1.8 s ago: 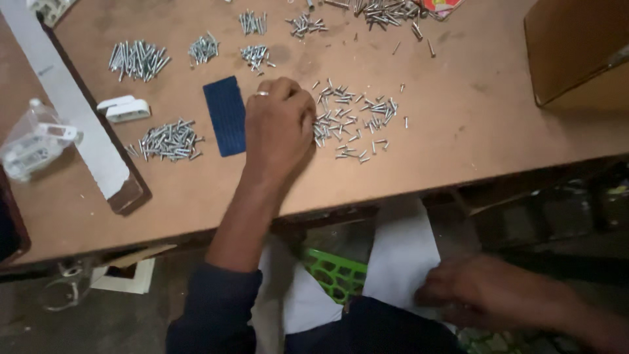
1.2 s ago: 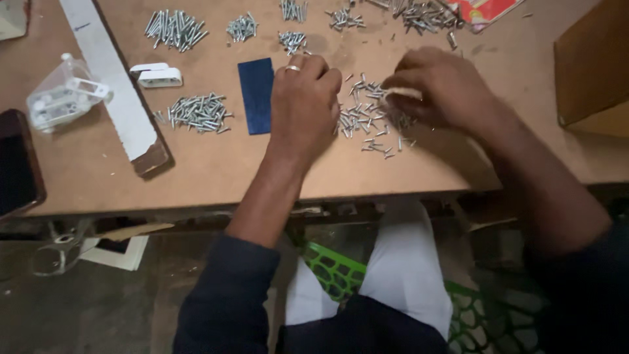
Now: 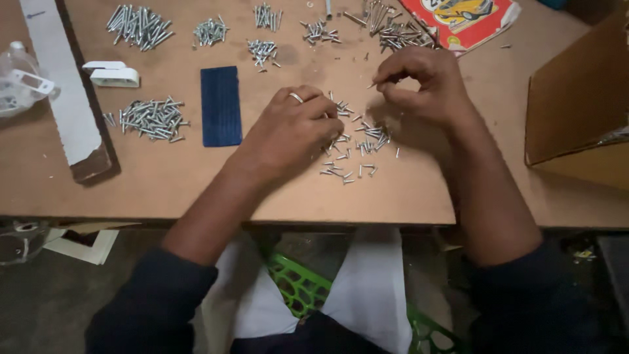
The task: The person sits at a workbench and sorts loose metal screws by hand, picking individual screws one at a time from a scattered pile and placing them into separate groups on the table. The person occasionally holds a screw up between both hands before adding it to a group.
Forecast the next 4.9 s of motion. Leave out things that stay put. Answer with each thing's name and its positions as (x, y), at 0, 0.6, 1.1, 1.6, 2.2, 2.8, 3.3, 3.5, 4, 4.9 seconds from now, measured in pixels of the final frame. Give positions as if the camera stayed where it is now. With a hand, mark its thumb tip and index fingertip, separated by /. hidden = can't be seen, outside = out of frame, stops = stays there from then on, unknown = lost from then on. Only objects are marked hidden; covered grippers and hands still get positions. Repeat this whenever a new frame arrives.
small silver screw: (374, 86) (358, 102) (359, 104) (360, 117) (120, 96) hidden hidden hidden hidden hidden
small silver screw: hidden hidden hidden hidden hidden hidden hidden hidden (363, 127) (359, 107)
left hand: (331, 138)/(338, 130) (345, 113)/(344, 105) (356, 114)/(349, 99) (358, 133)/(362, 117) (134, 96)/(123, 80) (125, 102)/(120, 97) (160, 153)/(170, 128) (227, 160)/(237, 139) (212, 148)/(217, 139) (236, 150)/(236, 135)
right hand: (388, 88)/(381, 77) (370, 101)/(364, 93) (371, 105)/(366, 95) (378, 110)/(377, 106) (385, 70)/(386, 68) (394, 58)/(395, 61) (372, 129)/(370, 119) (377, 141)/(377, 130) (374, 138)/(374, 123) (371, 108)/(369, 100)

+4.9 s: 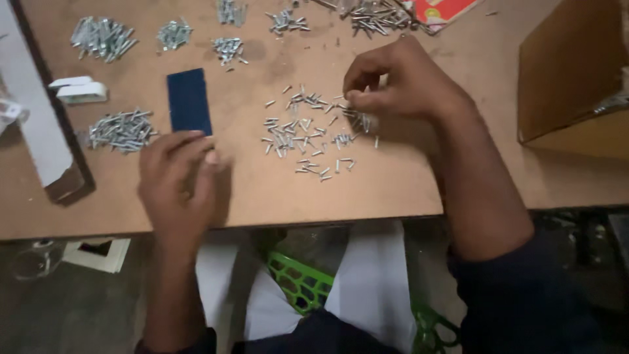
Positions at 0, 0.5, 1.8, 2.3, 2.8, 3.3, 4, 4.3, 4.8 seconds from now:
small silver screw: (340, 97) (333, 126) hidden hidden hidden hidden hidden hidden hidden
small silver screw: hidden hidden hidden hidden (338, 107) (363, 90) (372, 76) (373, 75) hidden
left hand: (212, 156)/(210, 141) (326, 147)/(326, 125) (124, 144)/(116, 119) (290, 157)/(291, 135) (291, 144)/(297, 124) (270, 150)/(270, 125) (262, 168)/(262, 151) (262, 166)/(263, 152) (289, 176)/(278, 159)
right hand: (353, 98)/(350, 89) (343, 133)/(336, 126) (356, 67)/(363, 58) (351, 90)/(348, 74) (350, 115)/(346, 103) (369, 80)/(375, 75) (382, 71)/(384, 68) (378, 74)/(380, 70) (356, 116)/(349, 109)

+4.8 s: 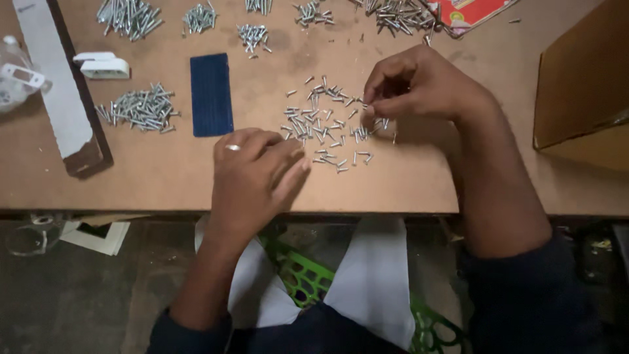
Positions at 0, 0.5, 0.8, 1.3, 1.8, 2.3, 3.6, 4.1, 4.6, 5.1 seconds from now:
small silver screw: (355, 158) (355, 158) (355, 158) (355, 158) (354, 157) (344, 147) (118, 107) hidden hidden hidden
left hand: (307, 164)/(297, 146) (321, 160)/(322, 151) (309, 157)/(316, 140) (324, 164)/(297, 113) (321, 159)/(304, 125) (321, 164)/(319, 137) (140, 95)/(134, 80) (85, 87)/(86, 68) (95, 88)/(106, 67) (97, 101)/(108, 87)
right hand: (376, 111)/(370, 104) (367, 118)/(363, 112) (369, 108)/(364, 97) (388, 123)/(382, 109) (363, 166)/(351, 151) (361, 149)/(350, 145) (364, 128)/(344, 114) (365, 119)/(346, 107) (364, 115)/(348, 101) (363, 111)/(348, 99)

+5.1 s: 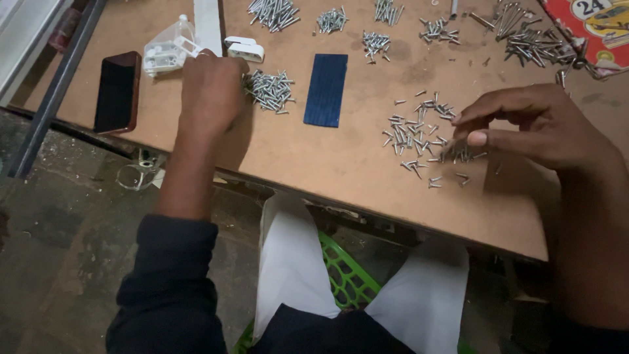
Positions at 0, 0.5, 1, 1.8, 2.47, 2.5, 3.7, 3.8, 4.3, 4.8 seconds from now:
small silver screw: hidden hidden hidden hidden (462, 152) (462, 152) (511, 80) (507, 83) (497, 88) (482, 107)
left hand: (237, 83)/(247, 72) (367, 138)/(368, 126) (398, 143)/(404, 127) (395, 141)/(402, 126) (395, 141)/(402, 125) (394, 141)/(402, 125) (413, 175)/(412, 167) (414, 175)/(413, 167) (414, 178)/(416, 169) (410, 173)/(413, 160)
right hand: (475, 139)/(462, 124) (514, 86)/(518, 76) (492, 135)/(481, 121) (483, 130)/(483, 119) (474, 155)/(467, 140) (474, 151)/(468, 137) (510, 87)/(511, 85) (506, 91)/(505, 86) (499, 95)/(493, 81) (492, 110)/(489, 98)

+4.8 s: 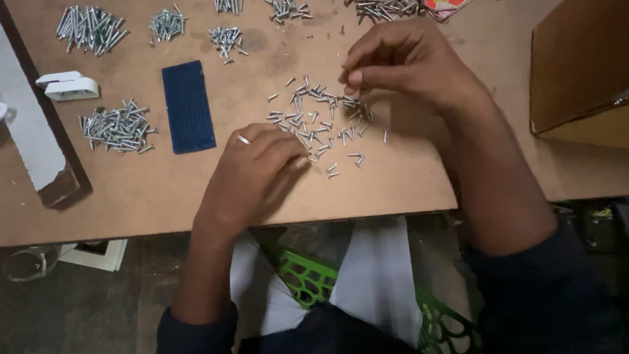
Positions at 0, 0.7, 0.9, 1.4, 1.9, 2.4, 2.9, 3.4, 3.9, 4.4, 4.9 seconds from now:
small silver screw: (346, 77) (334, 100) (334, 99) (329, 115) (331, 116) (101, 117) hidden hidden hidden hidden hidden
small silver screw: (311, 158) (287, 125) (287, 117) (323, 116) (324, 119) (99, 119) hidden hidden hidden hidden hidden
small dark metal screw: hidden hidden hidden hidden hidden hidden hidden hidden hidden (344, 99) (347, 66)
left hand: (305, 164)/(301, 151) (284, 152)/(284, 127) (279, 128)/(272, 113) (319, 125)/(315, 106) (321, 122)/(317, 105) (98, 131)/(90, 115) (103, 139)/(93, 122) (266, 182)/(254, 170) (260, 172)/(253, 157) (281, 74)/(283, 58) (287, 86)/(291, 76)
right hand: (356, 77)/(349, 66) (347, 105)/(339, 93) (348, 104)/(339, 92) (344, 120)/(333, 110) (353, 115)/(340, 101) (359, 81)/(355, 77) (367, 64)/(363, 52) (355, 94)/(350, 80) (353, 88)/(352, 78) (352, 109)/(348, 91) (348, 73)/(346, 67)

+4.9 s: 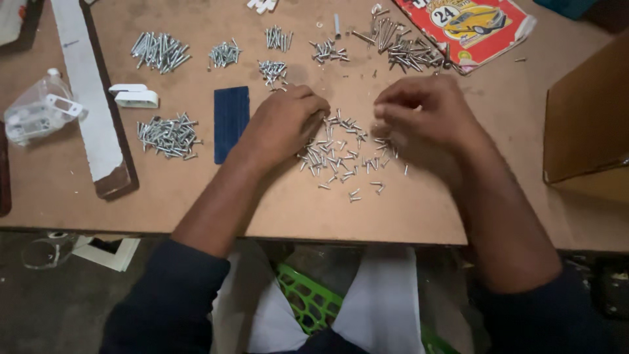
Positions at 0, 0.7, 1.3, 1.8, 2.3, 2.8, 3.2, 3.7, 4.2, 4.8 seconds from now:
small dark metal screw: (377, 106) (395, 91) (395, 83) (385, 93) (380, 102) (393, 65) (381, 69) (367, 73) (353, 77) (300, 41)
left hand: (321, 118)/(326, 109) (311, 99)/(311, 88) (289, 68)/(284, 65) (320, 109)/(320, 97) (311, 126)/(308, 114) (304, 121)/(305, 117) (327, 117)/(334, 103) (332, 215)/(346, 179) (307, 200)/(301, 188) (307, 199)/(299, 187)
right hand: (377, 112)/(376, 107) (403, 85)/(399, 80) (402, 86)/(398, 76) (392, 96)/(387, 87) (385, 104)/(376, 99) (403, 66)/(397, 48) (387, 148)/(366, 132) (406, 158)/(396, 161) (341, 80)/(343, 70) (286, 30)/(283, 28)

